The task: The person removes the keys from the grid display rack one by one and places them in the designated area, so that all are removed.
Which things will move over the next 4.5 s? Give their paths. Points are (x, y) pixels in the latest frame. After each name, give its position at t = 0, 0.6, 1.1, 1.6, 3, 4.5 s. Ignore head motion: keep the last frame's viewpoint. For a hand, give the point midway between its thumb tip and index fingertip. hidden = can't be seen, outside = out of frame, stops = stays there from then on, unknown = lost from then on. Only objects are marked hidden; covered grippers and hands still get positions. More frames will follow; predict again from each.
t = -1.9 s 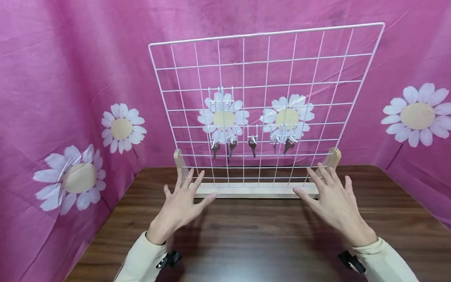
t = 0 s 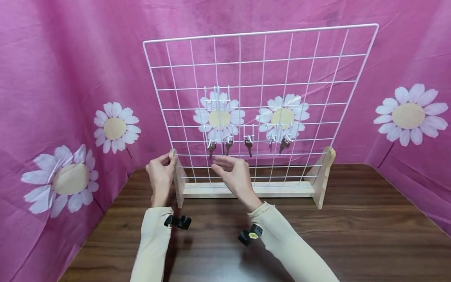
small silver key: (211, 148) (211, 148) (210, 151) (207, 154) (208, 158) (207, 162)
right hand: (217, 162) (216, 152) (215, 153) (211, 151) (214, 152) (214, 157)

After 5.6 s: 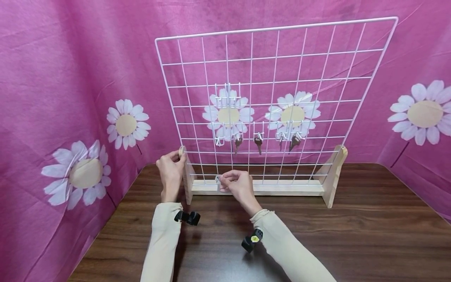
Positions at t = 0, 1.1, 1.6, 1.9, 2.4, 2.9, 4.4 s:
small silver key: (218, 183) (219, 207) (224, 206) stops
right hand: (223, 180) (224, 204) (232, 206) (232, 210) (231, 211) (230, 210) (243, 145)

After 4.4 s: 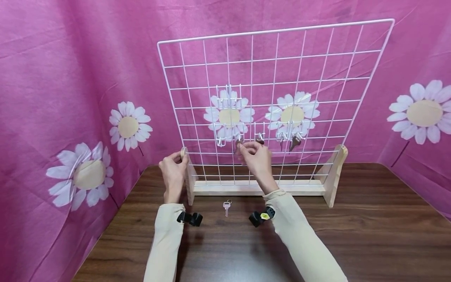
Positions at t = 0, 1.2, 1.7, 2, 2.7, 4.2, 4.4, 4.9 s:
small silver key: (239, 146) (240, 148) (241, 151) (242, 151) (241, 166) (236, 207) stops
right hand: (244, 145) (244, 147) (247, 148) (248, 148) (247, 163) (242, 207) stops

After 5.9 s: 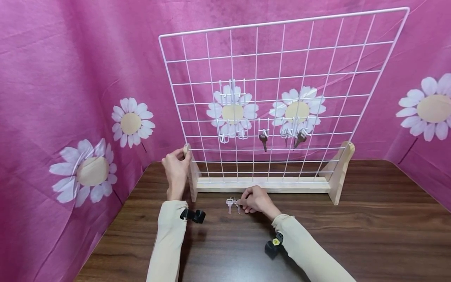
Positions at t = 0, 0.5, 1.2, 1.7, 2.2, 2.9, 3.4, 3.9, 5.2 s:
small silver key: (264, 140) (264, 140) (263, 141) (261, 143) (261, 146) (259, 150) (261, 150) (261, 169) (249, 203)
right hand: (245, 204) (264, 164) (271, 138) (270, 140) (270, 143) (269, 146) (270, 147) (270, 168) (256, 204)

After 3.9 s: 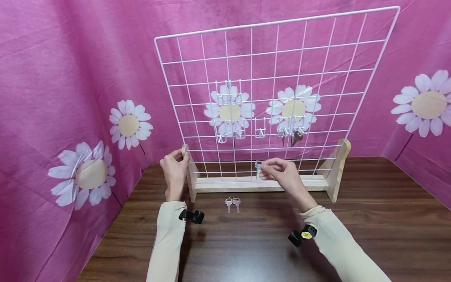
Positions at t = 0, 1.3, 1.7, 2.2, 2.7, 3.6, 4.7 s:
small silver key: (259, 168) (248, 202) (245, 203) stops
right hand: (267, 166) (255, 203) (254, 204) (252, 211) (251, 212) (295, 149) (296, 140)

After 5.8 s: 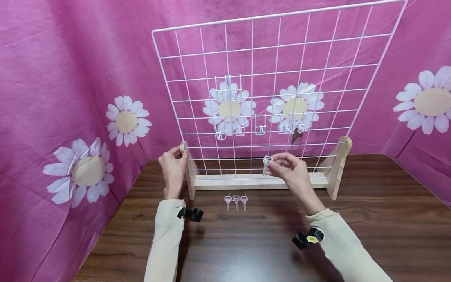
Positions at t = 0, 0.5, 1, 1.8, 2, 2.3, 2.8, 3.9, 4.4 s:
small silver key: (266, 164) (262, 185) (257, 197) (254, 201) stops
right hand: (275, 162) (270, 184) (264, 197) (261, 200) (261, 200) (261, 200) (260, 200) (308, 135) (313, 135)

